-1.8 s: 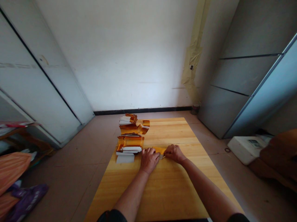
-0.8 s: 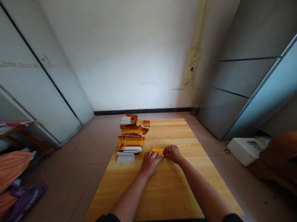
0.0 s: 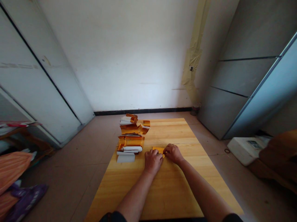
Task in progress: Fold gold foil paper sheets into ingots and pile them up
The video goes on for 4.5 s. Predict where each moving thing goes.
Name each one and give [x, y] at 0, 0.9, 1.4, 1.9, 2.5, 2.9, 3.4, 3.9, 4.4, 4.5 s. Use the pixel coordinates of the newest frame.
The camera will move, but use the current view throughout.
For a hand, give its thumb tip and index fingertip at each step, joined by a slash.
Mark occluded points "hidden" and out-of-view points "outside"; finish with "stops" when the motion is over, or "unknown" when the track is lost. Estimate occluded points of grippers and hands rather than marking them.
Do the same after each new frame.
left hand: [162, 158]/[162, 158] [157, 153]/[159, 153] [158, 156]/[160, 158] [162, 156]/[161, 158] [162, 155]/[161, 157] [160, 157]/[162, 156] stops

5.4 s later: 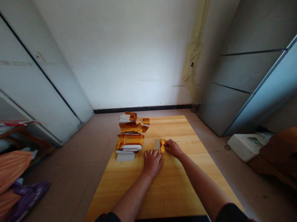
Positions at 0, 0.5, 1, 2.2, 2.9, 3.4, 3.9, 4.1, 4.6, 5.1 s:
left hand: [162, 160]/[163, 155] [158, 150]/[158, 151] [157, 149]/[158, 151] [158, 154]/[159, 150] [158, 158]/[161, 152] [158, 160]/[160, 154] [158, 160]/[160, 152] [159, 160]/[162, 151] [160, 160]/[162, 153] [161, 155]/[161, 153]
right hand: [166, 149]/[164, 147] [164, 150]/[164, 151] [163, 153]/[164, 154] [165, 151]/[164, 152] [166, 150]/[166, 151] [164, 149]/[166, 149] stops

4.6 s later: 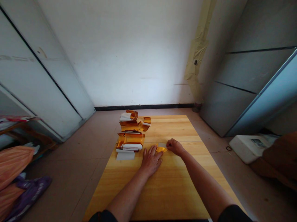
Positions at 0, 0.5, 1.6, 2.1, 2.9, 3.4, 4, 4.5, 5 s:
left hand: [160, 160]/[163, 152] [162, 154]/[162, 153] [157, 151]/[161, 151] [156, 151]/[162, 152] [157, 150]/[161, 151] [159, 157]/[161, 154] stops
right hand: [168, 148]/[167, 148] [170, 148]/[167, 148] [167, 154]/[164, 153] [167, 154]/[166, 155] [166, 157]/[164, 152] [165, 161]/[163, 153] [166, 161]/[163, 153] [164, 155]/[163, 153] [164, 154]/[163, 153]

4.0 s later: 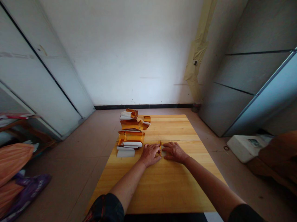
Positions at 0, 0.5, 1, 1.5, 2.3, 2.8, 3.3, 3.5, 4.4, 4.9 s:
right hand: [165, 158]/[162, 151] [163, 153]/[162, 151] [163, 152]/[162, 151] [162, 149]/[162, 150] [163, 150]/[162, 150] [164, 150]/[162, 148] [162, 152]/[161, 148] [162, 151]/[162, 147] [163, 151]/[163, 151] [165, 149]/[164, 150]

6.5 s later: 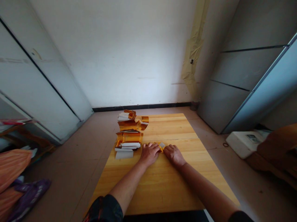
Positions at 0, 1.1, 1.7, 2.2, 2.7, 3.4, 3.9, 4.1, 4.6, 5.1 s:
left hand: [158, 152]/[160, 152] [162, 152]/[162, 148] [161, 148]/[160, 150] [160, 150]/[162, 149] [160, 149]/[162, 148] [155, 146]/[159, 145] [156, 144]/[160, 141] [156, 144]/[160, 139] [155, 144]/[158, 139] [157, 144]/[161, 144]
right hand: [164, 153]/[165, 154] [165, 148]/[166, 150] [165, 149]/[166, 150] [165, 150]/[165, 151] [165, 148]/[165, 149] [166, 146]/[165, 147] stops

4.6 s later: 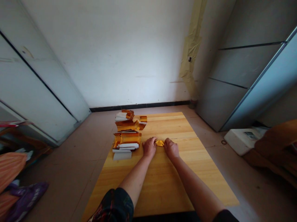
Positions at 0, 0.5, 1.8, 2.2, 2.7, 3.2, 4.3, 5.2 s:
left hand: [154, 144]/[157, 139] [155, 144]/[159, 144] [155, 147]/[160, 145] [155, 146]/[160, 143] [154, 148]/[160, 148] [154, 148]/[158, 145] [153, 145]/[156, 145] [157, 149]/[160, 148]

